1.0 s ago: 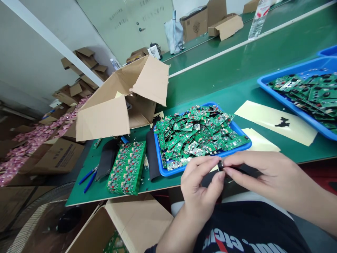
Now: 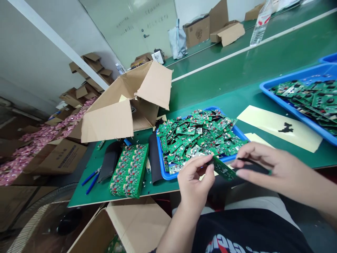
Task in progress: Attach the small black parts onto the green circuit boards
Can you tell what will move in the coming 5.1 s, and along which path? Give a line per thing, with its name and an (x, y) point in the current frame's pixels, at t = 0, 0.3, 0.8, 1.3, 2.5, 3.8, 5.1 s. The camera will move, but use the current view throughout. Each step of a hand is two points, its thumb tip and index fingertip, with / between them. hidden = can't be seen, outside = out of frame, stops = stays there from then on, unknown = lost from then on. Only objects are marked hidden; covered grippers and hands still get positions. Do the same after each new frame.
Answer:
green circuit board: hidden hidden hidden hidden hidden (189, 158) (215, 187)
small black adhesive strip: hidden hidden hidden hidden hidden (230, 169) (218, 172)
left hand: (212, 167)/(214, 158) (212, 163)/(208, 153) (214, 153)/(211, 151) (212, 157)/(209, 154) (230, 225)/(227, 230) (189, 156)/(191, 155) (215, 176)/(210, 168)
right hand: (239, 165)/(240, 161) (231, 172)/(236, 168) (241, 167)/(242, 168) (328, 102)/outside (234, 216)/(224, 216) (232, 176)/(231, 174) (223, 175)/(220, 179)

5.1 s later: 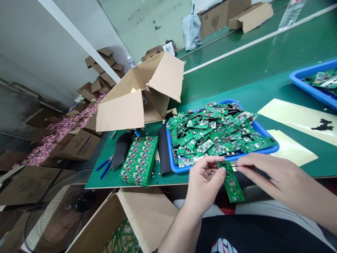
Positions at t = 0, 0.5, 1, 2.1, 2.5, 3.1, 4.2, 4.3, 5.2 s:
green circuit board: (231, 181) (232, 184) (231, 183) (233, 191) (231, 188) (226, 157) (201, 137) (196, 138) (227, 120)
small black adhesive strip: (235, 167) hidden hidden (230, 168) (231, 169) (235, 149) (209, 131) (209, 129) (244, 124)
left hand: (232, 170)/(226, 162) (232, 170)/(229, 163) (228, 167)/(230, 163) (231, 175)/(218, 147) (231, 178)/(220, 145) (226, 162)/(216, 140) (207, 141)/(201, 132) (200, 140)/(195, 133) (231, 121)/(227, 116)

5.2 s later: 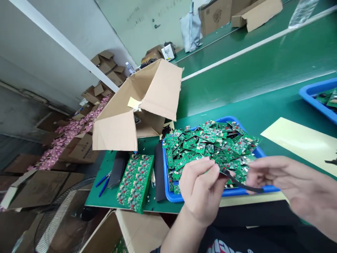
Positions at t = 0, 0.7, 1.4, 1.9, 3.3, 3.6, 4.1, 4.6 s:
green circuit board: (223, 174) (265, 186) (264, 228) (261, 228) (247, 229) (248, 238) (245, 217) (244, 224)
small black adhesive strip: (242, 185) (285, 202) (271, 233) (259, 217) (248, 205) hidden hidden hidden
left hand: (228, 173)/(222, 173) (260, 195)/(269, 196) (260, 225)/(255, 223) (261, 236)/(264, 228) (251, 233)/(248, 210) (249, 232)/(251, 226) (265, 252)/(249, 212) (256, 244)/(243, 217)
right hand: (269, 194)/(250, 171) (303, 217)/(287, 202) (293, 247)/(282, 237) (265, 224)/(255, 219) (260, 205)/(245, 205) (265, 208)/(245, 208) (273, 215)/(260, 204) (257, 236)/(252, 243)

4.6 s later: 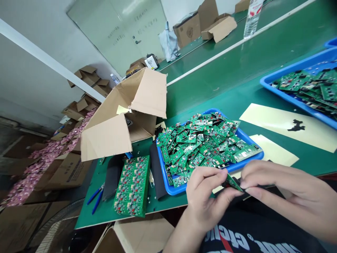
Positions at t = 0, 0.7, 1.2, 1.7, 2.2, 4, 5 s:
green circuit board: (233, 183) (231, 187) (226, 186) (230, 194) (236, 208) hidden hidden
small black adhesive strip: hidden (233, 186) (227, 182) (218, 175) (225, 181) hidden hidden
left hand: (244, 195)/(230, 175) (237, 197)/(224, 180) (237, 196)/(219, 177) (226, 189)/(217, 175) (228, 195)/(224, 182) (225, 195)/(221, 198) (223, 192)/(224, 200)
right hand: (245, 191)/(242, 196) (240, 193)/(237, 193) (232, 185)/(236, 196) (228, 174)/(231, 168) (235, 181)/(220, 182) unknown

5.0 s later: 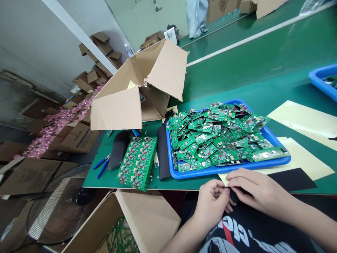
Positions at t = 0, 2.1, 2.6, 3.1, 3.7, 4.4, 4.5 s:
green circuit board: hidden (214, 153) (241, 172) (238, 193) (250, 195) (253, 195) (253, 195)
small black adhesive strip: hidden (296, 174) (266, 163) (261, 179) (260, 179) hidden hidden
left hand: (233, 185)/(229, 192) (225, 156)/(217, 147) (237, 186)/(225, 167) (260, 184)/(244, 177) (251, 180)/(253, 173) stops
right hand: (237, 185)/(231, 191) (296, 182)/(295, 176) (261, 167)/(264, 160) (252, 183)/(246, 175) (269, 182)/(253, 163) (266, 181)/(242, 166) (267, 180)/(245, 168)

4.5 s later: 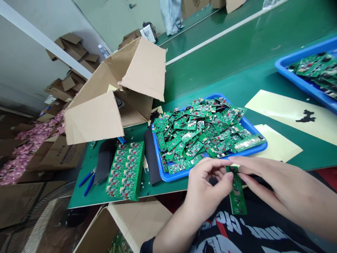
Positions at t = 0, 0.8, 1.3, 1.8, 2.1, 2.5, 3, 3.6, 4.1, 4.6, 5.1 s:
green circuit board: (236, 190) (242, 190) (237, 182) (234, 176) (239, 181) (231, 172) (232, 170) (215, 162) (228, 172) (224, 172) (227, 182)
small black adhesive strip: hidden hidden hidden (235, 166) (237, 167) (245, 157) (239, 167) (228, 168) (231, 171) (228, 175) (230, 179)
left hand: (233, 177)/(236, 167) (231, 174)/(236, 172) (228, 172)/(229, 163) (230, 172)/(233, 168) (234, 173)/(236, 170) (227, 169)/(229, 168) (249, 182)/(232, 161) (218, 165)/(214, 153) (222, 172)/(222, 163) (229, 179)/(218, 167) (235, 191)/(226, 174)
right hand: (247, 173)/(227, 164) (247, 170)/(232, 157) (246, 166)/(237, 167) (251, 165)/(243, 167) (249, 165)/(239, 166) (246, 165)/(234, 139) (237, 166)/(230, 166) (264, 184)/(252, 188) (234, 179)/(219, 164) (240, 180)/(221, 167) (232, 179)/(220, 170)

